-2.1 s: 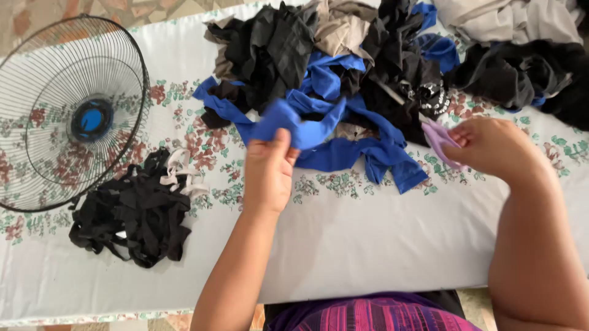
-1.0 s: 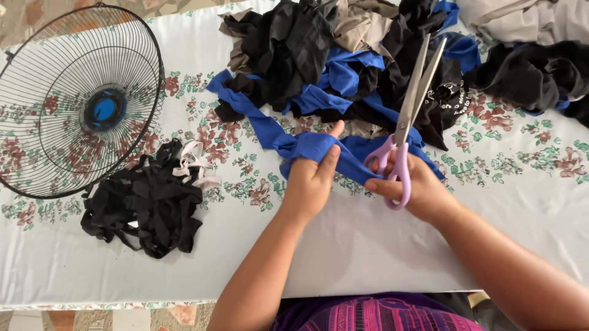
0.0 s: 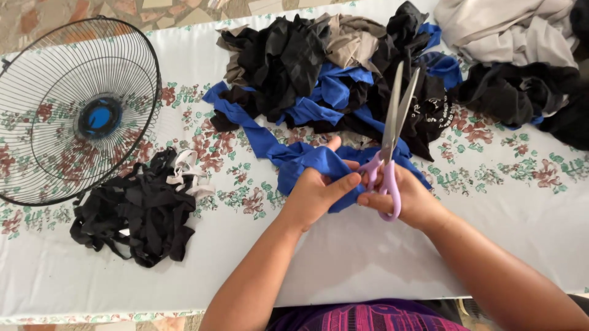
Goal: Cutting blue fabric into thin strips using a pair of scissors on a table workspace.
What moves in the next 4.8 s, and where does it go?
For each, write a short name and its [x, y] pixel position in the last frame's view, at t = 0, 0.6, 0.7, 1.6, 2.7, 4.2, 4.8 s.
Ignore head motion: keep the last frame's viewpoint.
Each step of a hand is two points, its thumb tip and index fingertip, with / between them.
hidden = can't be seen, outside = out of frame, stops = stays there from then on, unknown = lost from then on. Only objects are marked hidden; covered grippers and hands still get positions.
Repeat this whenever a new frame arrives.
purple-handled scissors: [387, 149] [397, 132] [396, 132] [409, 128] [417, 126] [403, 136] [411, 135]
left hand: [355, 177]/[338, 140] [331, 158]/[337, 148] [330, 158]/[332, 146] [363, 204]/[364, 176] [363, 184]/[365, 181] [349, 168]/[367, 174] [359, 176]/[364, 168]
right hand: [360, 204]/[366, 187] [377, 176]/[366, 163] [371, 178]/[362, 168] [385, 179]/[383, 164] [378, 170]/[385, 159] [372, 181]/[382, 162] [374, 180]/[381, 170]

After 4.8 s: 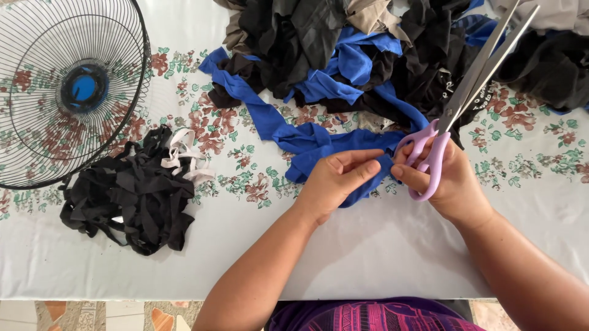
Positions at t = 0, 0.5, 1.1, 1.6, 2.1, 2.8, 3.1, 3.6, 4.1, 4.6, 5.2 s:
purple-handled scissors: [444, 121] [439, 117] [347, 178] [346, 179] [354, 182] [373, 176] [405, 130] [393, 131] [459, 92] [435, 118] [416, 124]
long blue fabric strip: [331, 149] [331, 148] [313, 150] [317, 150] [314, 152] [337, 152] [342, 150] [312, 153] [305, 169] [264, 127] [306, 151]
long blue fabric strip: [407, 110] [407, 110] [407, 110] [407, 110] [407, 110] [407, 110] [407, 110] [413, 121] [424, 113] [398, 139] [389, 117]
left hand: [376, 167]/[381, 155] [379, 172]/[383, 162] [291, 121]/[294, 115] [307, 128]/[308, 124] [295, 122]/[301, 121] [331, 142]/[334, 145] [335, 145]/[338, 138] [272, 119]/[267, 114] [275, 172]/[273, 160] [356, 163]/[350, 121] [287, 150]/[287, 142]
right hand: [394, 172]/[403, 161] [390, 162]/[402, 136] [364, 214]/[350, 207] [351, 216]/[353, 214] [358, 216]/[368, 217] [376, 207]/[384, 207] [388, 177]/[396, 179] [396, 162]/[415, 149] [447, 130]/[467, 125] [417, 165]/[426, 149] [403, 161]/[412, 144]

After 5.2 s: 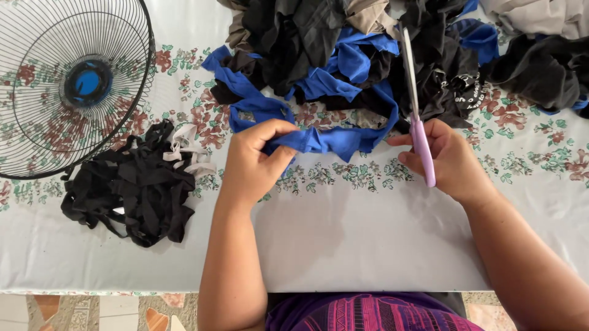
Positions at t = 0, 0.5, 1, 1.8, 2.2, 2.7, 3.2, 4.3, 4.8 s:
purple-handled scissors: [415, 118] [363, 141] [509, 69] [526, 68] [421, 114] [424, 111] [433, 105] [353, 157] [353, 162]
long blue fabric strip: [308, 140] [259, 121] [263, 122] [260, 129] [285, 142] [286, 139] [284, 138] [294, 122] [297, 121]
long blue fabric strip: [388, 110] [387, 117] [424, 100] stops
left hand: [290, 139]/[290, 131] [312, 163]/[313, 149] [320, 139]/[318, 121] [314, 131]/[308, 128] [364, 162]/[359, 138] [370, 167]/[383, 153] [372, 173]/[382, 164] [295, 118]/[289, 101] [319, 124]/[308, 100]
right hand: [402, 153]/[411, 138] [371, 163]/[385, 152] [469, 110]/[489, 103] [488, 110]/[507, 99] [383, 169]/[388, 150] [390, 162]/[393, 144] [399, 152]/[398, 138] [379, 196]/[352, 197] [363, 196]/[358, 195]

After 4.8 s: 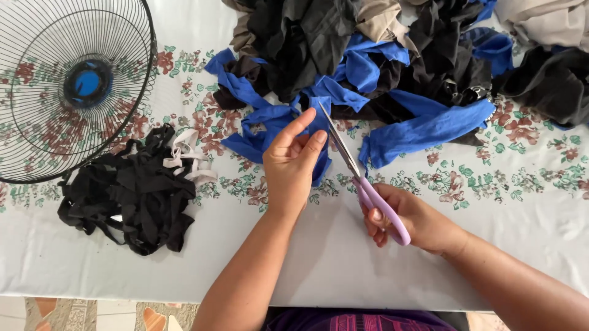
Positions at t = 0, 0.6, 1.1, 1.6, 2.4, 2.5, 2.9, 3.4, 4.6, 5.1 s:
purple-handled scissors: [359, 177] [362, 186] [371, 180] [379, 187] [417, 125] [421, 122] [456, 119] [436, 124] [464, 125] [560, 103]
long blue fabric strip: [304, 138] [307, 147] [313, 154] [320, 163] [309, 181] [293, 204] [281, 203] stops
long blue fabric strip: [433, 124] [433, 124] [433, 124] [433, 124] [429, 139] [412, 144] [431, 191] [448, 151] [445, 191] [470, 242]
short blue fabric piece: [245, 91] [245, 91] [245, 91] [245, 91] [245, 91] [245, 91] [245, 91] [356, 165] [165, 138] [165, 138]
left hand: [325, 138]/[315, 112] [313, 136]/[306, 110] [323, 145]/[312, 109] [330, 158]/[317, 110] [304, 195]/[296, 180] [280, 224]/[278, 206] [299, 186]/[296, 168] [393, 188]/[388, 181] [368, 182]/[364, 135] [298, 259]/[305, 249]
right hand: [369, 215]/[363, 212] [366, 217]/[375, 221] [379, 213]/[387, 216] [390, 218]/[393, 217] [411, 157]/[436, 141] [426, 146]/[441, 137] [448, 186]/[438, 158] [415, 168]/[423, 146] [437, 191]/[426, 174] [539, 166]/[517, 161]

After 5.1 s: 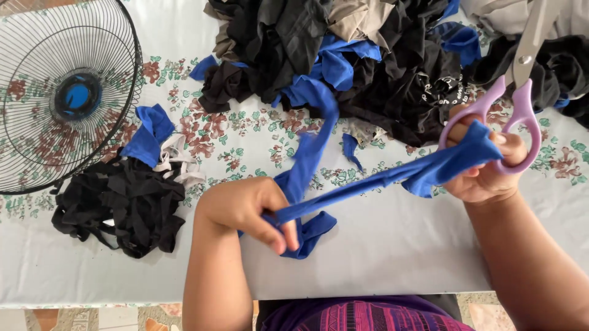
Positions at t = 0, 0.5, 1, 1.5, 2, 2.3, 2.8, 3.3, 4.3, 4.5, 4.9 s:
purple-handled scissors: [517, 78] [457, 82] [415, 127] [385, 144] [391, 125] [401, 126] [420, 116] [421, 119] [424, 116] [430, 113] [363, 153]
long blue fabric strip: [387, 177] [340, 146] [335, 144] [345, 167] [356, 166] [359, 175] [363, 173] [363, 168] [366, 169] [361, 163] [330, 159]
left hand: [283, 243]/[291, 235] [273, 128]/[258, 110] [358, 152]/[374, 156] [340, 152]/[330, 148] [345, 163]/[346, 141] [336, 169]/[343, 162] [357, 164]/[359, 160] [352, 166]/[354, 167] [368, 168]/[363, 148] [377, 180]/[356, 138] [316, 139]/[297, 124]
right hand: [504, 139]/[485, 137] [419, 134]/[425, 121] [392, 180]/[395, 160] [379, 195]/[376, 165] [378, 167]/[389, 147] [375, 181]/[383, 164] [394, 174]/[401, 158] [385, 176]/[390, 148] [385, 163]/[394, 146] [396, 166]/[391, 150] [366, 196]/[362, 167]

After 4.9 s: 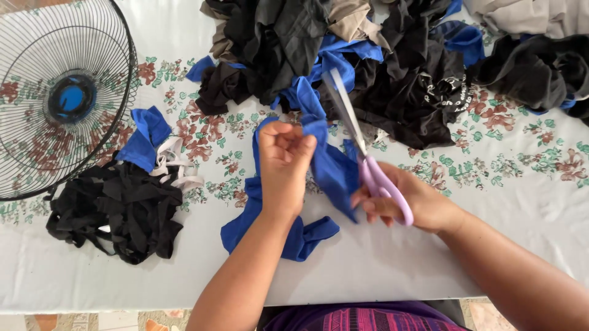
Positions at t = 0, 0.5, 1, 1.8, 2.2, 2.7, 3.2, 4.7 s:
purple-handled scissors: [364, 156] [417, 121] [450, 112] [432, 116] [419, 126] [430, 119] [339, 179] [361, 173]
long blue fabric strip: [329, 165] [358, 159] [366, 197] [355, 173] [354, 178] [366, 179] [303, 162] [304, 170]
left hand: [315, 143]/[296, 127] [370, 183]/[378, 174] [346, 220]/[368, 190] [370, 175]/[365, 183] [373, 183]/[369, 173] [370, 179]/[372, 183] [281, 126]/[281, 117] [298, 133]/[277, 98]
right hand: [367, 201]/[362, 171] [384, 172]/[392, 149] [405, 170]/[415, 145] [395, 169]/[402, 146] [382, 180]/[393, 145] [386, 162]/[402, 145] [348, 218]/[350, 206] [374, 204]/[379, 203]

